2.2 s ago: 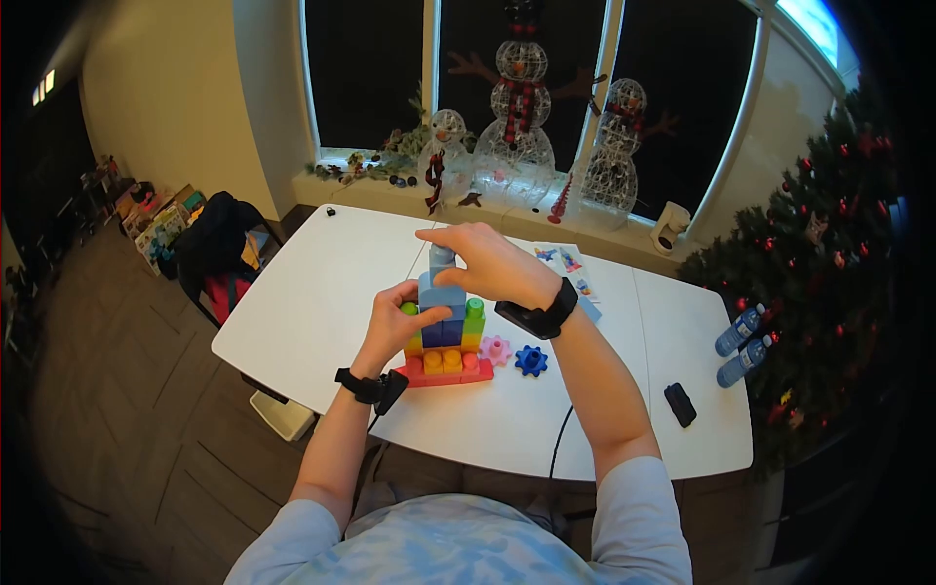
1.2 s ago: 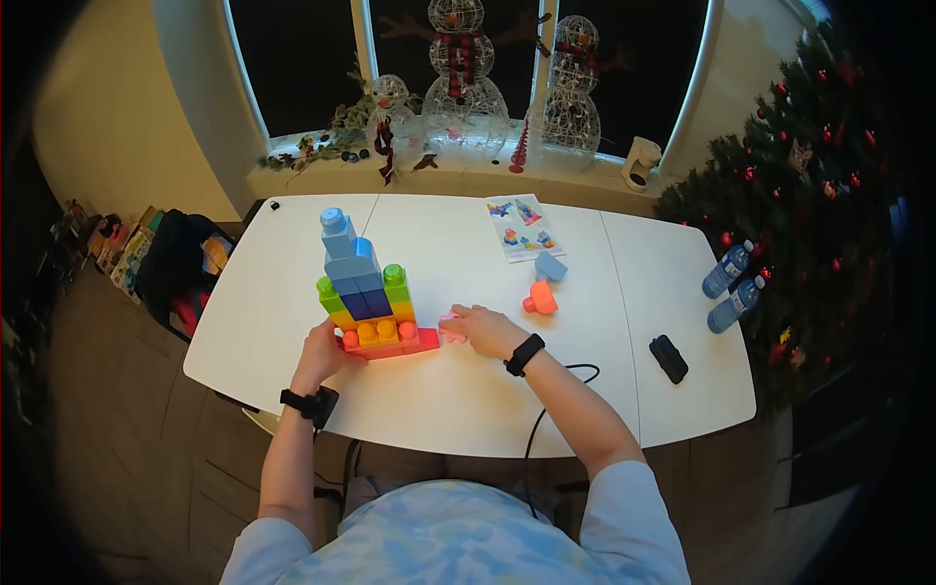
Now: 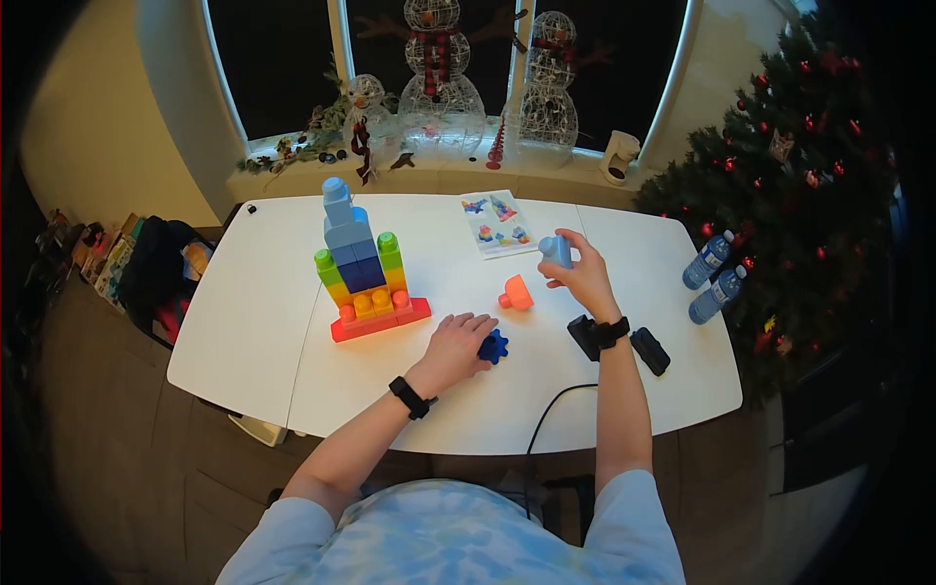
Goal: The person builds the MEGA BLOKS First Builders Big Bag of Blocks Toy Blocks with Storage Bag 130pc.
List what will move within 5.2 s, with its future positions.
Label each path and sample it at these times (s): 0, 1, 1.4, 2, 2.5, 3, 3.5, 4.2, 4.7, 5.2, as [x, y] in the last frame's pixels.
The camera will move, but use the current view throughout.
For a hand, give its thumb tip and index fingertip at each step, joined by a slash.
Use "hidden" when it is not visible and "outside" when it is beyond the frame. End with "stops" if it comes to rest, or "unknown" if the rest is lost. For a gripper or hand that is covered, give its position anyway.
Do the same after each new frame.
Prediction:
dark blue gear: [493, 347] [418, 295] [401, 301] [386, 346] [402, 343] [381, 342] stops
pink gear: [448, 339] [448, 339] [448, 339] [448, 339] [448, 339] [463, 333] [443, 306] [431, 302] [420, 306] [437, 327]
light blue axle block: [556, 252] [450, 278] [426, 294] [404, 338] [411, 337] [410, 338] hidden hidden hidden hidden
coral axle block: [516, 294] [516, 294] [516, 294] [514, 296] [513, 298] [512, 284] [500, 283] [461, 293] [443, 297] [456, 311]
left hand: [485, 361]/[495, 320] [418, 315]/[411, 270] [416, 325]/[399, 274] [403, 359]/[383, 321] [423, 350]/[405, 307] [466, 344]/[459, 329] [457, 319]/[441, 298] [448, 327]/[428, 282] [443, 328]/[423, 284] [449, 348]/[434, 305]
right hand: [543, 263]/[556, 230] [441, 284]/[443, 255] [416, 306]/[425, 268] [479, 299]/[474, 267] [521, 303]/[509, 278] [500, 285]/[513, 262] [508, 263]/[495, 272] [463, 284]/[458, 271] [442, 293]/[444, 274] [440, 324]/[445, 301]

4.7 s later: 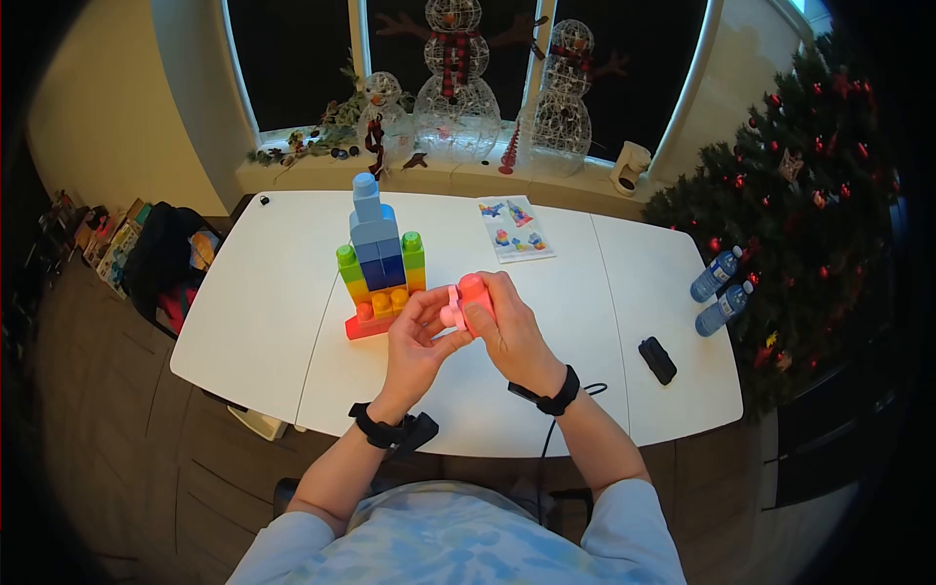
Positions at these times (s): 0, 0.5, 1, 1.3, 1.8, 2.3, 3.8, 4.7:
dark blue gear: [404, 342] [404, 342] [416, 351] [417, 352] [363, 324] [371, 309] stops
pink gear: [453, 309] [463, 330] [487, 330] [482, 325] [484, 325] [484, 326] [420, 304] [410, 305]
light blue axle block: hidden hidden [427, 340] [426, 342] [362, 310] [371, 297] stops
coral axle block: [475, 300] [483, 314] [488, 318] [488, 316] [487, 316] [486, 315] [417, 289] [403, 291]
left hand: [471, 331]/[451, 286] [471, 351]/[459, 307] [410, 366]/[426, 317] [413, 369]/[427, 316] [375, 335]/[354, 287] [379, 320]/[365, 277] [378, 331]/[361, 286] [380, 333]/[363, 284]
right hand: [474, 297]/[474, 277] [464, 326]/[468, 304] [492, 327]/[480, 309] [489, 323]/[480, 307] [486, 323]/[486, 310] [481, 325]/[493, 301] [410, 299]/[429, 274] [408, 285]/[405, 277]

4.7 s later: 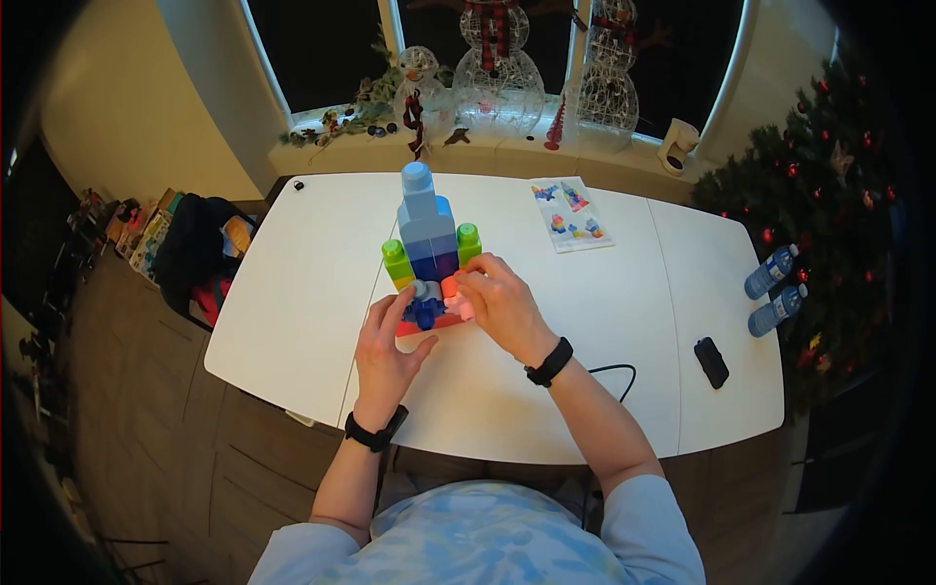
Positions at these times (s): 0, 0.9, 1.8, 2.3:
black phone: [711, 363] [711, 363] [709, 353] [699, 328]
left hand: [431, 336]/[411, 285] [385, 371]/[353, 329] [416, 393]/[407, 388] [418, 395]/[408, 387]
right hand: [463, 286]/[458, 277] [599, 341]/[609, 320] [700, 361]/[716, 322] [696, 323]/[710, 296]

